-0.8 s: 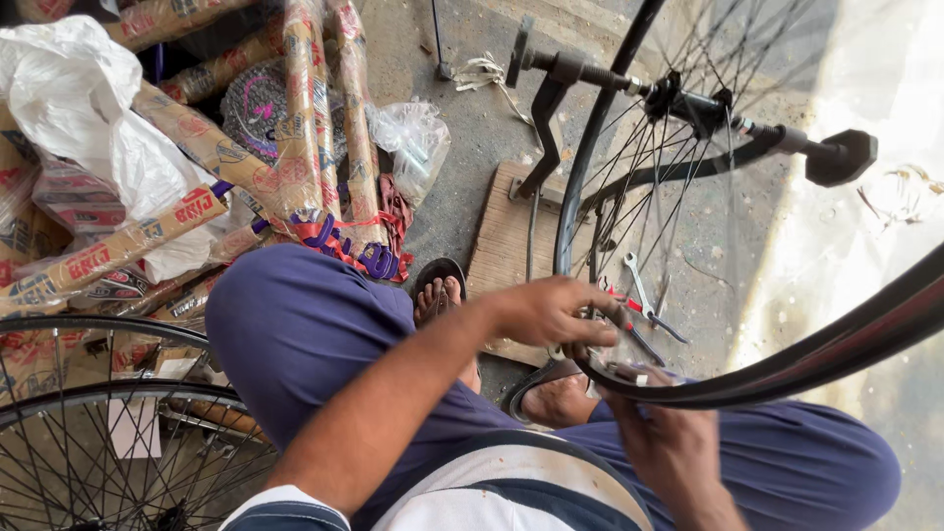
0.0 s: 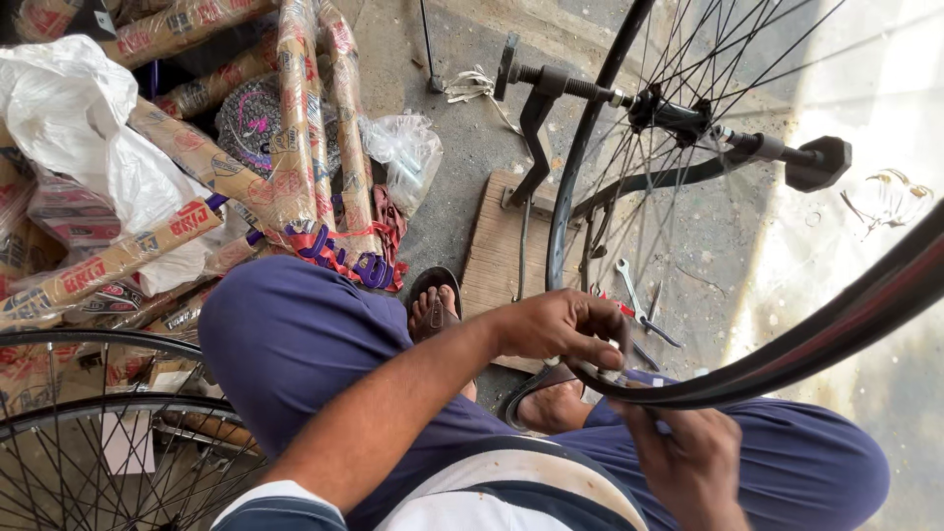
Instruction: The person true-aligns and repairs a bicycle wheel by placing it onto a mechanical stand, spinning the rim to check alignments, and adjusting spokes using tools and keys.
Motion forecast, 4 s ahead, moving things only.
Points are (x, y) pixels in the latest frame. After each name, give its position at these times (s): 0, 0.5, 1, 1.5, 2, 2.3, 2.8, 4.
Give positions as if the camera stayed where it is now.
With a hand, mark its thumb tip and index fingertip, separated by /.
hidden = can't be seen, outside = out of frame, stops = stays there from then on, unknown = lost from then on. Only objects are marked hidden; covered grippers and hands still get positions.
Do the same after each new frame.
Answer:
black spoked bicycle wheel: (701, 130) (702, 127) (693, 138) (680, 134) (688, 133) (695, 132) (691, 133) (707, 143)
small round silver spoke key: (609, 361) (618, 360) (565, 280) (583, 324) (593, 330) (590, 326) hidden (573, 317)
left hand: (619, 368)/(618, 356) (609, 352)/(638, 352) (584, 298)/(583, 283) (593, 335)/(592, 307) (603, 351)/(590, 325) (613, 343)/(592, 300) (596, 336)/(573, 313) (592, 280)/(577, 226)
right hand: (627, 399)/(628, 388) (641, 406)/(643, 389) (619, 398)/(617, 386) (630, 402)/(638, 386) (615, 399)/(614, 387) (606, 393)/(605, 382) (614, 336)/(609, 323) (576, 318)/(563, 297)

